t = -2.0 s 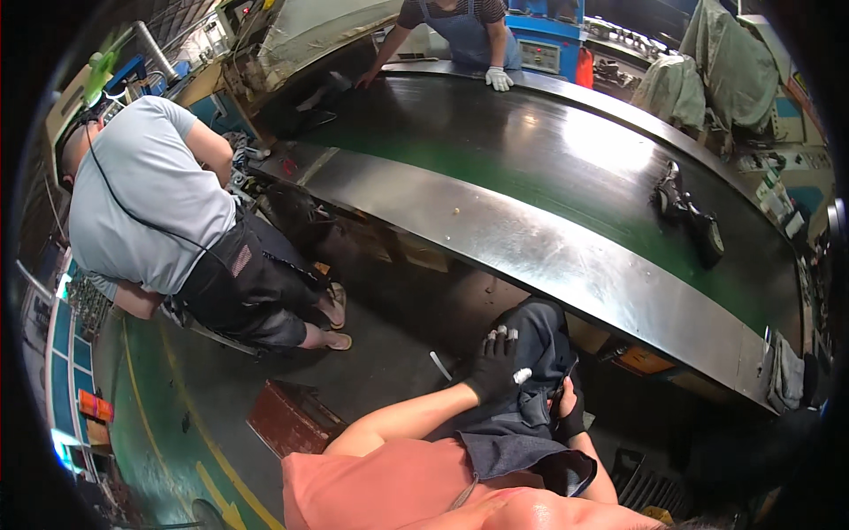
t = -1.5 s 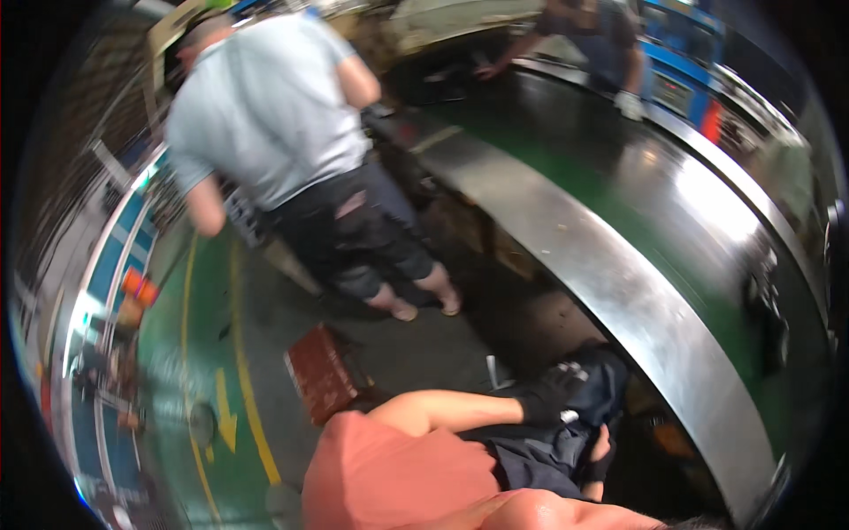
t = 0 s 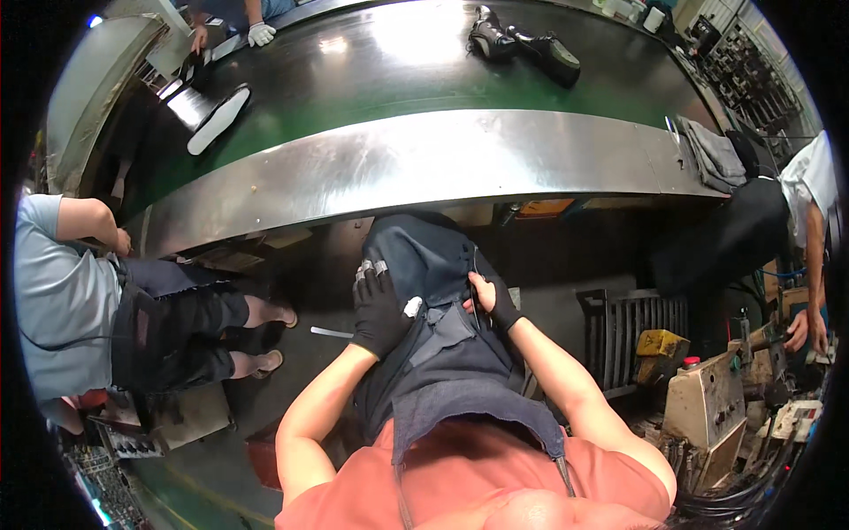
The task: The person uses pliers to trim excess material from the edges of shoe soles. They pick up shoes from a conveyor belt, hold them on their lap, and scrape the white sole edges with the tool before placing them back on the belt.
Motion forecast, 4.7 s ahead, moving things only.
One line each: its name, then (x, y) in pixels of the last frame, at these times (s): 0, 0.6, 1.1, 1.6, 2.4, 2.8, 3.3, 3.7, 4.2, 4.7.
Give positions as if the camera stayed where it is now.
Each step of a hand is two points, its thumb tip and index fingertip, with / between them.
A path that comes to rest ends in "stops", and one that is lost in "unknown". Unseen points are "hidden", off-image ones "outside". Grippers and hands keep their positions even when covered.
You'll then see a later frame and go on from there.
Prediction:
metal lasting pliers: (475, 281) (486, 281) (465, 280) (458, 291) (473, 268) (483, 316) (442, 285) (452, 265) (428, 267) (433, 267)
black shoe with white sole: (219, 121) (219, 121) (219, 121) (227, 122) (328, 243) (397, 310) (416, 272) (422, 265) (415, 264) (410, 260)
left hand: (415, 300)/(376, 266) (397, 250)/(364, 235) (280, 134)/(267, 123) (221, 145)/(195, 153) (276, 236)/(271, 201) (404, 285)/(404, 256) (393, 209)/(425, 223) (405, 203)/(442, 215) (403, 206)/(427, 215) (399, 210)/(429, 223)
right hand: (471, 272)/(465, 289) (482, 276)/(474, 292) (464, 274)/(461, 293) (455, 261)/(451, 280) (466, 277)/(458, 297) (475, 339)/(464, 351) (456, 289)/(435, 303) (467, 267)/(450, 290) (439, 283)/(434, 299) (431, 296)/(431, 303)

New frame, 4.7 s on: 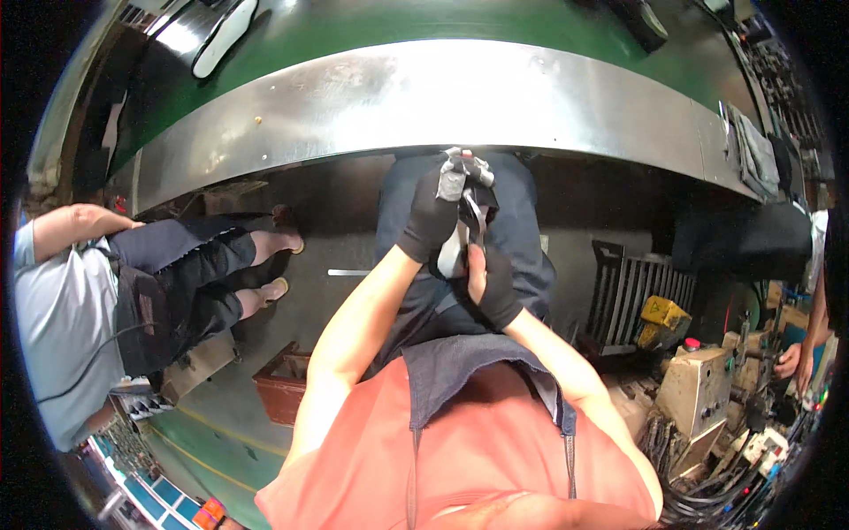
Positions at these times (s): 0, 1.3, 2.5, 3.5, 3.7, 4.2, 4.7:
metal lasting pliers: (474, 223) (489, 209) (448, 234) (467, 299) (479, 280) (528, 270) (478, 262)
left hand: (453, 168)/(483, 182) (473, 258)/(433, 216) (452, 225)/(428, 198) (474, 296)/(450, 259) (460, 308)/(435, 259) (470, 257)/(439, 221) (466, 274)/(436, 239)
right hand: (469, 255)/(467, 261) (503, 214)/(491, 238) (482, 251)/(502, 235) (485, 315)/(505, 298) (499, 294)/(510, 288) (533, 294)/(537, 312) (496, 272)/(521, 269)

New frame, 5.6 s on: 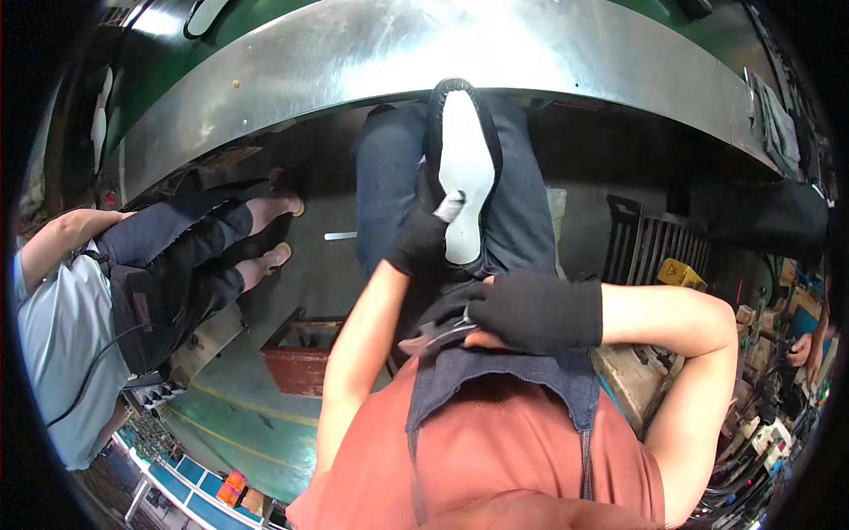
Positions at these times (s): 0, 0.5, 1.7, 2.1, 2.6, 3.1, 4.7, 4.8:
metal lasting pliers: (442, 333) (500, 220) (505, 222) (463, 213) (440, 288) (451, 327) (508, 227) (510, 225)
black shoe with white sole: (463, 170) (479, 176) (483, 179) (479, 174) (483, 172) (480, 178) outside outside
left hand: (461, 190)/(441, 156) (443, 173)/(464, 210) (466, 198)/(445, 161) (484, 222)/(433, 170) (481, 240)/(450, 173) (484, 250)/(425, 176) (451, 157)/(448, 129) (440, 163)/(437, 137)
right hand: (478, 342)/(473, 316) (515, 232)/(519, 245) (536, 242)/(555, 231) (488, 250)/(516, 230) (474, 275)/(502, 257) (485, 312)/(499, 283) (518, 238)/(509, 261) (519, 238)/(509, 261)

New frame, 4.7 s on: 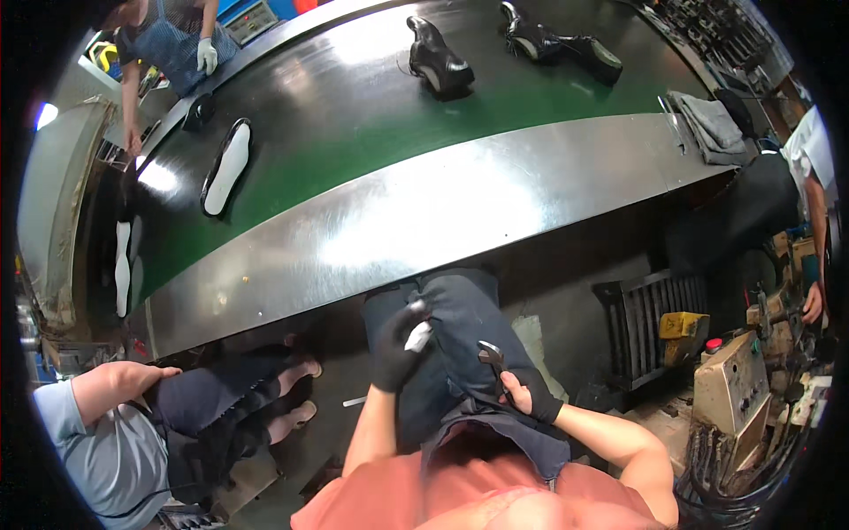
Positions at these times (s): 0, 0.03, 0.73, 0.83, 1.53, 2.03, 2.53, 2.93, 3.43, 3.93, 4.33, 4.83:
metal lasting pliers: (495, 367) (496, 365) (485, 333) (483, 329) (473, 303) (502, 323) (457, 379) (442, 364) (441, 356) (432, 364) (428, 352) hidden
black shoe with white sole: (227, 167) (227, 167) (227, 167) (227, 167) (241, 163) (352, 350) (417, 374) (416, 373) (415, 366) (418, 363) (410, 364) (454, 416)
left hand: (432, 330)/(426, 308) (425, 337)/(419, 315) (362, 269)/(356, 251) (318, 219)/(306, 204) (258, 178)/(233, 198) (309, 353)/(290, 322) (380, 324)/(414, 324) (393, 332)/(423, 325) (387, 318)/(425, 313) (394, 319)/(422, 316) (392, 330)/(418, 319) (401, 377)/(434, 363)
right hand: (504, 374)/(503, 392) (504, 374)/(503, 392) (486, 345)/(484, 337) (481, 328)/(479, 318) (477, 309)/(474, 316) (508, 332)/(494, 357) (470, 399)/(467, 411) (459, 371)/(438, 377) (452, 368)/(458, 393) (446, 365)/(437, 383) (433, 371)/(438, 376) (499, 442)/(489, 429)

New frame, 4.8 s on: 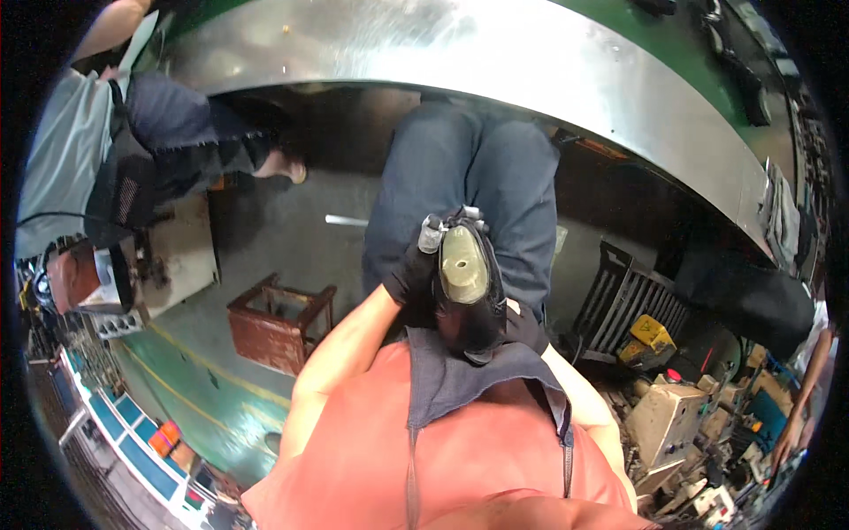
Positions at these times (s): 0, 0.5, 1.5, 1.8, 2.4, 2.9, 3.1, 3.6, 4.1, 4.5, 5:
metal lasting pliers: hidden hidden (504, 213) (498, 203) (459, 190) (510, 263) (489, 243) (491, 245) (554, 251) (492, 255) (490, 237)
black shoe with white sole: (468, 285) (465, 278) (477, 202) (475, 192) (452, 211) (473, 203) (473, 205) (463, 210) (458, 203) (495, 199) (484, 180)
left hand: (433, 209)/(474, 212) (450, 208)/(481, 215) (489, 238)/(444, 191) (484, 232)/(442, 182) (466, 203)/(442, 164) (454, 239)/(454, 233) (465, 246)/(460, 230) (465, 283)/(443, 227) (477, 213)/(443, 161) (483, 262)/(448, 205) (461, 217)/(435, 176)
right hand: (487, 338)/(486, 317) (484, 325)/(475, 309) (523, 231)/(544, 235) (516, 220)/(540, 214) (500, 218)/(535, 206) (524, 282)/(530, 291) (506, 277)/(522, 277) (507, 274)/(524, 272) (557, 290)/(551, 308) (514, 278)/(538, 279) (506, 246)/(529, 257)

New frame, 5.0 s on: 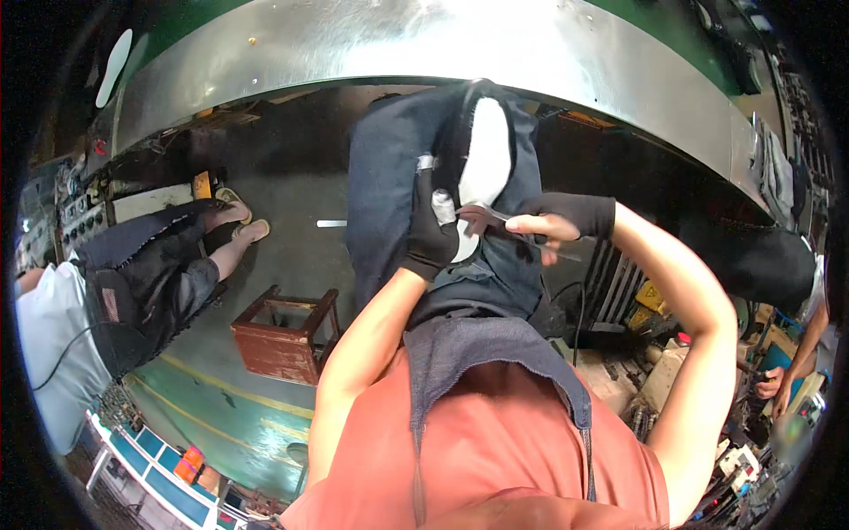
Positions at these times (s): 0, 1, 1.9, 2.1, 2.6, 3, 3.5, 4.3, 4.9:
metal lasting pliers: (491, 221) (502, 205) (464, 223) (450, 219) (436, 280) (490, 218) (488, 215) (465, 249) (532, 214)
black shoe with white sole: (480, 166) (489, 174) (479, 172) (479, 172) (479, 172) (478, 173) (485, 169) (481, 172) (520, 2)
left hand: (459, 204)/(428, 166) (449, 175)/(455, 160) (441, 183)/(444, 150) (449, 191)/(451, 157) (450, 185)/(456, 148) (435, 157)/(443, 163) (478, 200)/(462, 163) (490, 226)/(441, 150) outside
right hand: (509, 229)/(532, 238) (528, 227)/(550, 221) (486, 277)/(504, 247) (485, 240)/(518, 232) (471, 290)/(498, 262) (513, 239)/(537, 239) (516, 244)/(531, 226) (501, 261)/(524, 238) (542, 224)/(513, 249)

